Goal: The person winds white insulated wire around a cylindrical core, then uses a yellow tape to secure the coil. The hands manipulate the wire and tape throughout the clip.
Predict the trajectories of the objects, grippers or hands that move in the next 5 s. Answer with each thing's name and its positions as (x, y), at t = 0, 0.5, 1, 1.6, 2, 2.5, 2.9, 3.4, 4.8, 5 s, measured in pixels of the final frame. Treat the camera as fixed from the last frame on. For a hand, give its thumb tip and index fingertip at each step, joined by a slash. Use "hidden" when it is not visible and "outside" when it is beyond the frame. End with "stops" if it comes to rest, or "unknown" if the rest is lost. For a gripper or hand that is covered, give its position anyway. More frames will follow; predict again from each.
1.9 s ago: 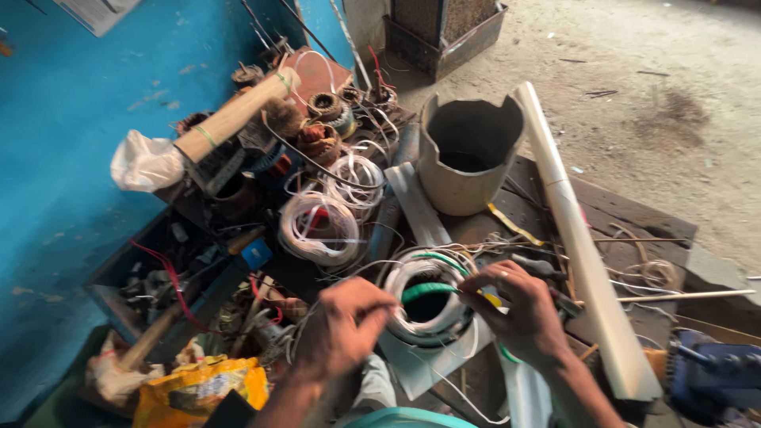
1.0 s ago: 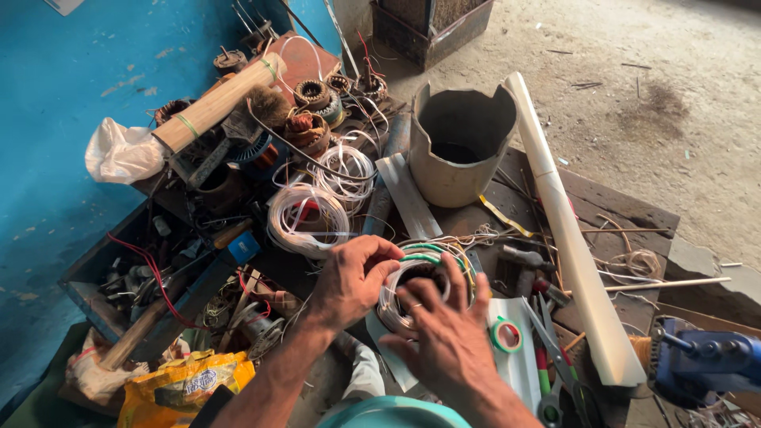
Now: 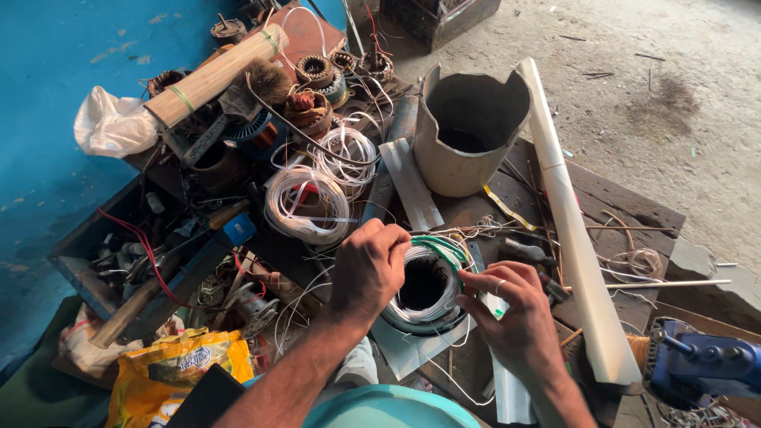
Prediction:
left hand: (409, 241)/(404, 242) (376, 291)/(406, 277) (382, 293)/(387, 302) (387, 285)/(372, 255) (391, 282)/(397, 255) (390, 285)/(406, 246) (404, 282)/(406, 246) (401, 277)/(406, 245) (376, 262)/(379, 235) (414, 267)/(419, 244)
right hand: (457, 303)/(459, 272) (454, 306)/(457, 277) (456, 307)/(456, 279) (456, 304)/(457, 277) (457, 299)/(459, 269) (451, 277)/(449, 258) (452, 284)/(446, 264) (459, 313)/(440, 261) (486, 281)/(476, 252) (470, 268)/(466, 253)

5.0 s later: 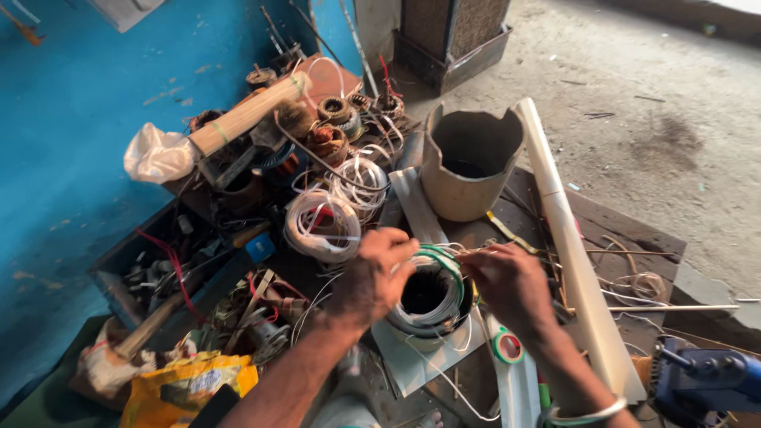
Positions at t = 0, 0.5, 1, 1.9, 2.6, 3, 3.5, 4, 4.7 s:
motor stator with white and green windings: (426, 291) (420, 279) (417, 282) (426, 280) (416, 276) (416, 276) (423, 277) (425, 283) (422, 288)
translucent white binding strip: hidden hidden hidden hidden hidden hidden (550, 304) (507, 347) (502, 338)
left hand: (411, 266)/(416, 245) (411, 269)/(417, 250) (408, 269)/(410, 261) (434, 269)/(441, 254) (396, 246)/(408, 222) (390, 243)/(398, 224) (427, 264)/(434, 248) (453, 270)/(462, 264) (450, 265)/(452, 259)
right hand: (465, 271)/(460, 257) (447, 264)/(447, 260) (441, 273)/(446, 265) (488, 292)/(486, 276) (483, 267)/(459, 278) (463, 263)/(455, 259) (514, 286)/(529, 276) (487, 338)/(504, 336) (448, 297)/(455, 290)

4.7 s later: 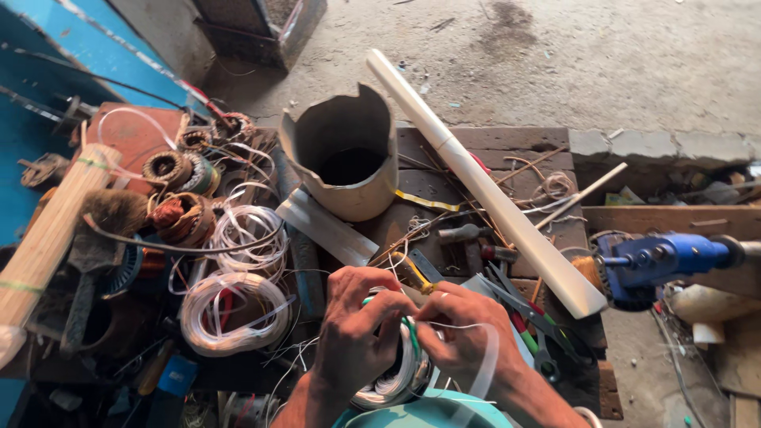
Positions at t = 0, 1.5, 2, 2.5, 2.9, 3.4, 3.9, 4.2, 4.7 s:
motor stator with white and green windings: (390, 352) (367, 350) (367, 350) (367, 350) (367, 350) (370, 358) (391, 345) stops
translucent white binding strip: (490, 347) (494, 301) (486, 291) (482, 295) (486, 303) (491, 299) (507, 291) stops
left hand: (405, 311)/(405, 308) (312, 366)/(306, 343) (298, 358)/(296, 347) (339, 366)/(330, 354) (332, 337)/(324, 337) (338, 349)/(330, 337) (416, 352)/(380, 328) (418, 336)/(384, 330) (420, 378)/(395, 322)
right hand: (419, 330)/(422, 318) (641, 304)/(636, 296) (609, 325)/(603, 313) (508, 396)/(501, 382) (476, 420)/(472, 405) (468, 401)/(461, 386) (448, 341)/(442, 322) (444, 339)/(442, 322) (443, 334)/(442, 314)

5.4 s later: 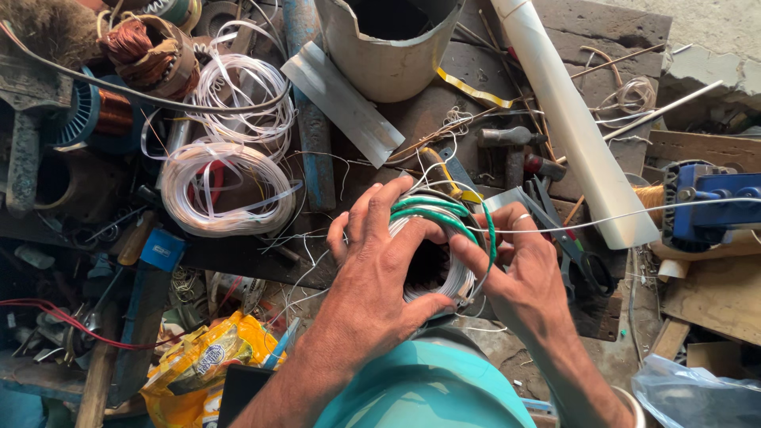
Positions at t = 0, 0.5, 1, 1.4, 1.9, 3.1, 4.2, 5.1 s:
motor stator with white and green windings: (430, 256) (427, 259) (429, 257) (432, 257) (431, 264) (417, 269) (411, 279) (411, 279)
translucent white binding strip: (577, 226) (586, 219) (596, 212) (596, 221) (600, 223) (576, 231) (605, 228) (596, 218)
left hand: (454, 310)/(439, 246) (451, 313)/(434, 229) (458, 310)/(449, 232) (437, 289)/(432, 225) (416, 278)/(410, 214) (375, 282)/(361, 254) (368, 266)/(409, 232) (386, 232)/(388, 222)
right hand: (459, 247)/(478, 228) (479, 238)/(474, 227) (476, 242)/(470, 225) (470, 277)/(476, 226) (470, 256)/(479, 229) (477, 261)/(492, 234) (473, 286)/(467, 270) (465, 274)/(466, 246)

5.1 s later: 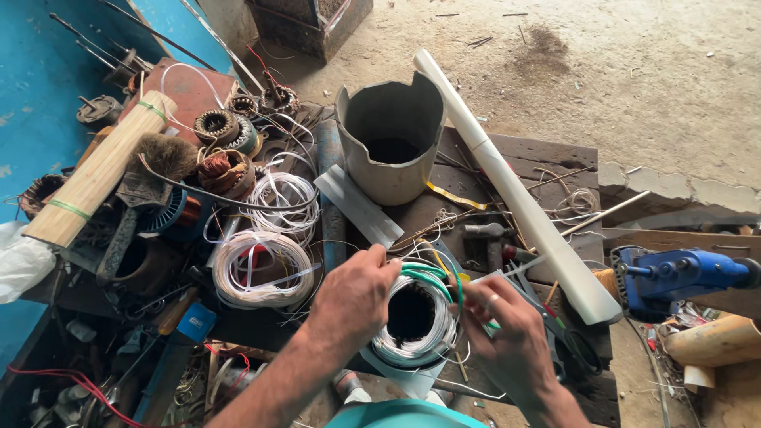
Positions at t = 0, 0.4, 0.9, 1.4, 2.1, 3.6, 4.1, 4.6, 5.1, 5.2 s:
translucent white binding strip: (541, 260) (535, 264) (533, 247) (532, 244) (525, 236) (506, 256) (504, 251) (504, 251) (511, 258) (511, 252)
left hand: (392, 277)/(394, 271) (380, 288)/(389, 274) (388, 289)/(403, 259) (395, 291)/(401, 279) (385, 285)/(407, 258) (398, 289)/(410, 262) (384, 274)/(388, 252) (390, 276)/(396, 253) (437, 261)/(443, 257) (429, 253)/(434, 251)
right hand: (455, 313)/(453, 288) (440, 303)/(438, 281) (436, 295)/(437, 272) (432, 301)/(434, 263) (452, 298)/(443, 260) (436, 323)/(451, 248) (465, 317)/(472, 272) (482, 335)/(485, 286) (463, 342)/(463, 306) (482, 332)/(483, 315)

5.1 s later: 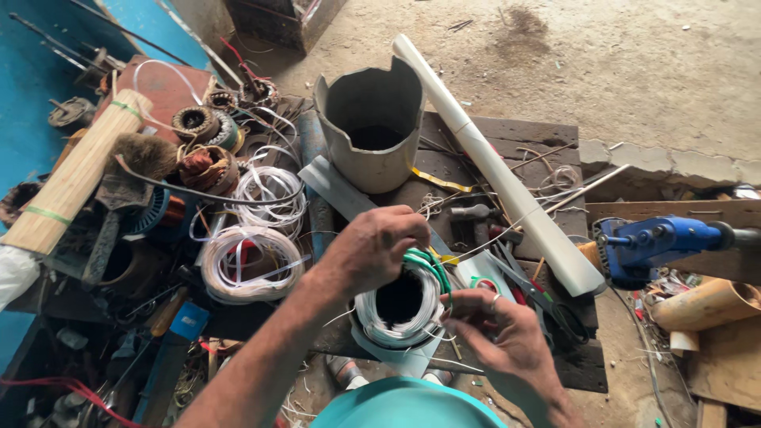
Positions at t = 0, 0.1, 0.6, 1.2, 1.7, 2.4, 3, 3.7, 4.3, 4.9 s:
motor stator with white and green windings: (400, 298) (396, 301) (396, 301) (396, 301) (406, 296) (419, 307) (400, 315) (436, 315) (415, 321) (415, 321)
green tape roll: (485, 289) (485, 289) (485, 289) (485, 289) (485, 289) (485, 289) (485, 289) (485, 289) (485, 289) (514, 258)
left hand: (418, 246)/(423, 243) (409, 239)/(413, 237) (388, 282)/(400, 258) (374, 228)/(389, 216) (394, 214)/(434, 234) (384, 237)/(414, 247) (340, 299)/(353, 275) (382, 280)/(409, 265) (274, 323)/(276, 308) (307, 338)/(312, 335)
right hand: (448, 325)/(446, 290) (466, 314)/(466, 297) (474, 308)/(471, 290) (420, 357)/(453, 280) (393, 356)/(470, 270) (428, 356)/(453, 259) (441, 345)/(389, 251) (451, 371)/(454, 259) (525, 267)/(520, 245) (528, 282)/(527, 269)

